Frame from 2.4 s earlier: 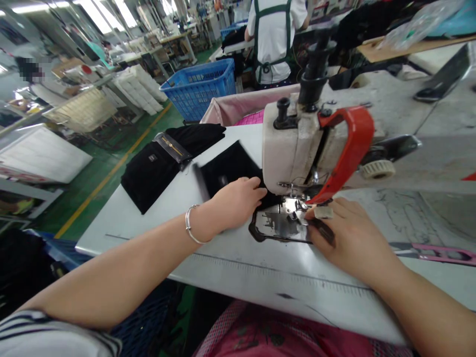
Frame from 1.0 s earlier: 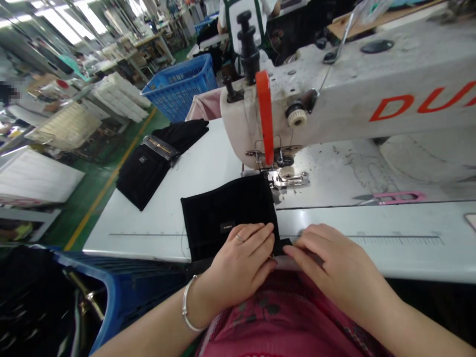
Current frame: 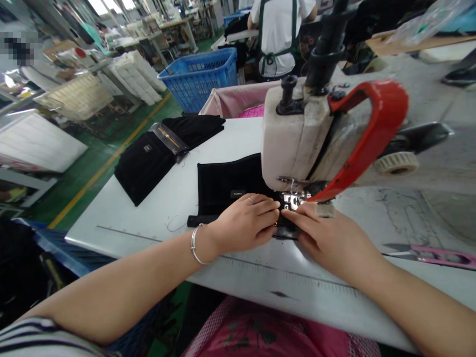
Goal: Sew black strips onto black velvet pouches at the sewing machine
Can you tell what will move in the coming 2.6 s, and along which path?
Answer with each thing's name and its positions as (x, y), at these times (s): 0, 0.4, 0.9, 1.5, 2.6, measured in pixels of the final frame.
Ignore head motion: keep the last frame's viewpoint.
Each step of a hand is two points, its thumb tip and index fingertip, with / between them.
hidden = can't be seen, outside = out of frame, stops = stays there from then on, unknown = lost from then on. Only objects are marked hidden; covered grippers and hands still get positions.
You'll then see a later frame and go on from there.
black velvet zipper pouch: (238, 192) (239, 186) (240, 186) (239, 186) (238, 180)
left hand: (278, 229)/(282, 219) (274, 220)/(282, 212) (274, 218)/(283, 217) (279, 217)/(282, 216) (280, 204)/(281, 203)
right hand: (301, 229)/(285, 213) (303, 223)/(293, 212) (296, 226)/(293, 220) (295, 225)/(292, 222) (298, 214)/(294, 213)

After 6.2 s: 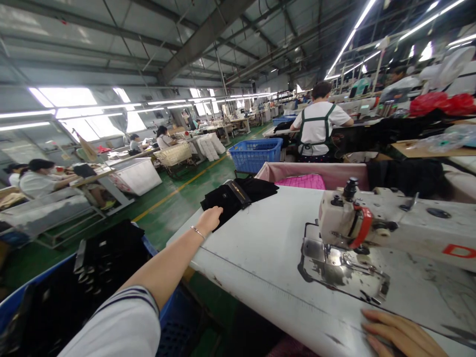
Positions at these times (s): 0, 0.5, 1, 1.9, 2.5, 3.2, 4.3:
black velvet zipper pouch: (235, 196) (237, 199) (278, 277) (297, 327) (303, 332) (269, 329) (289, 265)
left hand: (224, 218)/(223, 213) (230, 187)/(230, 186) (292, 266)/(288, 246) (310, 322)/(307, 306) (304, 311)/(301, 307) (298, 273)/(295, 274) (322, 261)/(332, 259)

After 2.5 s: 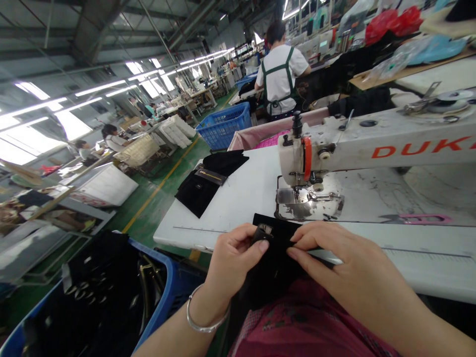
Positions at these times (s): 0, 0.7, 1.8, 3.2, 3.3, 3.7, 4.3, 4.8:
black velvet zipper pouch: (269, 258) (252, 265) (268, 211) (270, 200) (267, 204) (268, 205) (275, 202) (274, 204)
left hand: (269, 243)/(268, 241) (271, 218)/(269, 220) (292, 203)/(300, 199) (291, 250)/(297, 228) (297, 251)/(301, 234) (296, 241)/(302, 229) (281, 225)/(288, 218) (298, 242)/(308, 234)
right hand: (296, 249)/(299, 253) (287, 245)/(270, 241) (306, 216)/(295, 212) (339, 231)/(310, 223) (341, 215)/(321, 208) (313, 224)/(318, 223) (313, 249)/(308, 248) (316, 256)/(310, 252)

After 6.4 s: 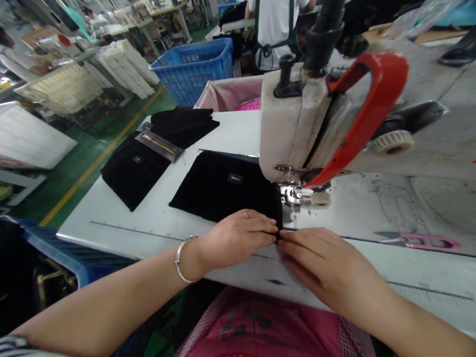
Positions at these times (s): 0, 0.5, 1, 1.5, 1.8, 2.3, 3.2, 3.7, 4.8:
black velvet zipper pouch: (231, 191) (232, 172) (231, 158) (230, 158) (215, 188) (251, 280) (242, 259) (239, 267) (238, 254)
left hand: (270, 243)/(278, 243) (269, 211)/(278, 213) (270, 186)/(275, 193) (270, 188)/(274, 192) (267, 197)/(273, 196) (263, 219)/(281, 207) (202, 289)/(201, 270) (248, 347)/(265, 328) (221, 296)/(233, 264)
right hand: (290, 261)/(277, 248) (288, 230)/(279, 216) (288, 223)/(279, 212) (294, 218)/(286, 211) (305, 214)/(304, 208) (293, 227)/(283, 219) (280, 319)/(275, 320) outside/(264, 318) (250, 320)/(251, 315)

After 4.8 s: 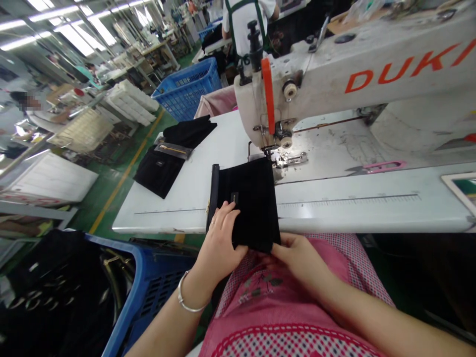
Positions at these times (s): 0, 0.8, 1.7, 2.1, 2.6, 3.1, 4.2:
black velvet zipper pouch: (245, 206) (246, 209) (245, 202) (243, 185) (242, 169) (240, 152) (238, 138)
left hand: (239, 238)/(243, 212) (269, 261)/(281, 251) (276, 235)/(286, 216) (273, 233)/(279, 228) (269, 205)/(276, 203) (266, 181)/(271, 183) (258, 163)/(265, 159)
right hand: (260, 241)/(262, 247) (281, 256)/(279, 264) (296, 254)/(280, 252) (289, 227)/(275, 225) (290, 210)/(275, 200) (284, 190)/(273, 182) (288, 169)/(283, 164)

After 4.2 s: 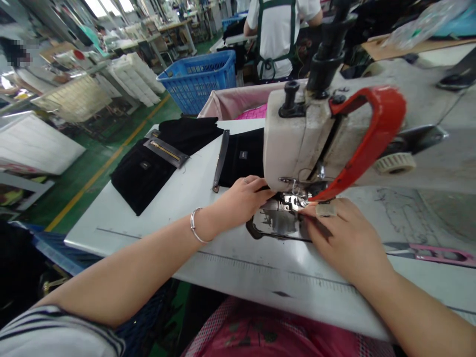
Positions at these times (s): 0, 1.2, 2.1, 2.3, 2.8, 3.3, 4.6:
black velvet zipper pouch: (247, 162) (243, 263) (236, 240) (235, 225) (239, 195) (240, 176) (240, 179)
left hand: (268, 200)/(277, 195) (268, 230)/(287, 220) (292, 309)/(293, 272) (288, 287)/(290, 256) (281, 235)/(285, 223) (271, 215)/(279, 208) (279, 204)/(280, 205)
right hand: (307, 221)/(300, 212) (300, 237)/(288, 230) (304, 283)/(296, 264) (298, 270)/(287, 252) (292, 235)/(286, 222) (304, 219)/(301, 212) (295, 220)/(288, 209)

